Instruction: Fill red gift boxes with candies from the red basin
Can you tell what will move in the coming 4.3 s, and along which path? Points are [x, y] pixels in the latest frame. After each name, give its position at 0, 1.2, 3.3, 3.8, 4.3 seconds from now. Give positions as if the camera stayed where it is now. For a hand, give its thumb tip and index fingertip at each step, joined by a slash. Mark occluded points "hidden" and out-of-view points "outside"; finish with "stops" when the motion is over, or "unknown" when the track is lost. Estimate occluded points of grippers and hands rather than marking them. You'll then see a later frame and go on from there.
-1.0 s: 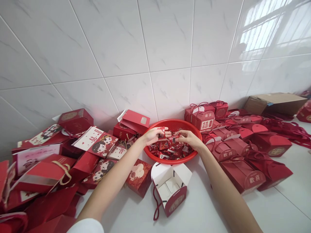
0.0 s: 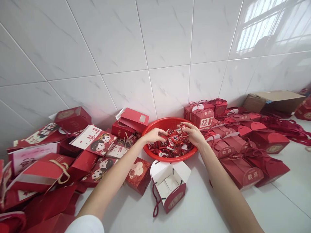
left hand: [167, 143]/[169, 136] [179, 122]/[180, 122] [175, 148]/[176, 144] [176, 147]/[178, 145] [172, 133]/[174, 128]
right hand: [182, 129]/[181, 124] [183, 127]/[186, 124] [186, 123]/[187, 123] stops

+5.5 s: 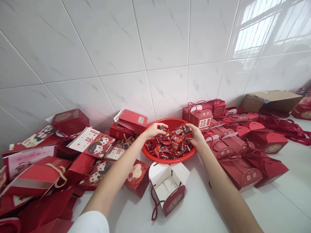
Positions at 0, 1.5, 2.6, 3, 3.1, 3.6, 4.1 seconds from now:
left hand: [167, 135]/[168, 128] [163, 139]/[168, 133] [163, 140]/[164, 135] [167, 143]/[168, 138] [167, 144]/[168, 139] [166, 144]/[167, 141] [165, 140]/[167, 139]

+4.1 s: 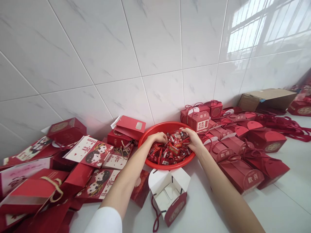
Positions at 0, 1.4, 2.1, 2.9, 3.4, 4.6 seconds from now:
left hand: [164, 145]/[166, 143] [165, 147]/[166, 146] [163, 138]/[165, 135] [165, 135]/[167, 134] [174, 136]/[177, 137] [163, 143]/[165, 142]

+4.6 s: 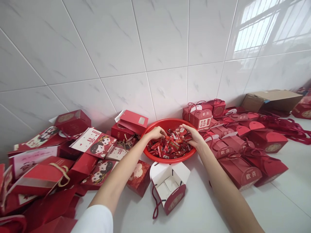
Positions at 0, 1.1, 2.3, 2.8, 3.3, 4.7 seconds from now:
red gift box with cord handles and gold emblem: [169, 188] [171, 193] [170, 193] [172, 199] [175, 197] [181, 206]
handful of red wrapped candies: [186, 134] [170, 195] [170, 195] hidden hidden hidden
left hand: [164, 138]/[166, 137] [153, 192]/[159, 176] [152, 204]/[157, 181] [157, 198]/[164, 177] [168, 198]/[160, 199] [164, 204]/[161, 202]
right hand: [180, 125]/[180, 126] [157, 169]/[161, 171] [182, 187]/[183, 177] [169, 228]/[164, 196] [174, 199]/[176, 175] [174, 190]/[178, 185]

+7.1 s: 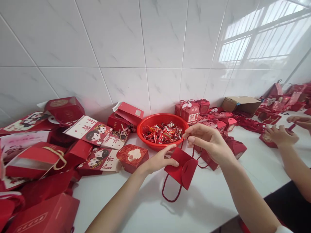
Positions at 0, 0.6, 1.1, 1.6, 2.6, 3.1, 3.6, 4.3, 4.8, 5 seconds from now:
red gift box with cord handles and gold emblem: [181, 167] [172, 174] [174, 170] [184, 163] [222, 136] [230, 130] hidden hidden hidden hidden
left hand: [180, 165]/[178, 146] [167, 164]/[168, 155] [173, 150]/[176, 139] [191, 151]/[193, 129] [141, 151]/[147, 145] [131, 149]/[137, 145] [126, 144]/[126, 141] [85, 129]/[82, 124] [60, 94]/[59, 101] [63, 101]/[46, 105]
right hand: [189, 138]/[187, 135] [174, 171]/[169, 166] [173, 159]/[172, 149] [183, 148]/[185, 137] unknown

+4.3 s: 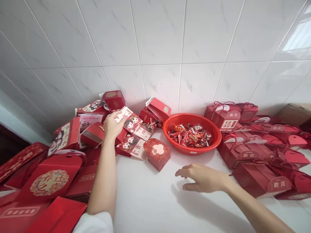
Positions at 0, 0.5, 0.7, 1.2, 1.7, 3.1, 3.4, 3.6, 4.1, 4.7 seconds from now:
dark red gift box with round gold emblem: [114, 100] [114, 100] [115, 100] [148, 99] [199, 170] [187, 176] [187, 177] [188, 174] [192, 170] [192, 170]
left hand: [124, 117]/[122, 113] [112, 86]/[111, 92] [113, 92]/[103, 95] [148, 93]/[146, 89] [201, 180]/[207, 184] [172, 159]/[177, 162] unknown
right hand: [185, 189]/[175, 177] [191, 200]/[181, 187] [193, 199]/[183, 187] [205, 164]/[198, 160] [215, 167]/[208, 164] [197, 190]/[194, 156] [196, 189]/[194, 157] [197, 185]/[196, 155] [203, 137]/[202, 136] [195, 131]/[193, 128]

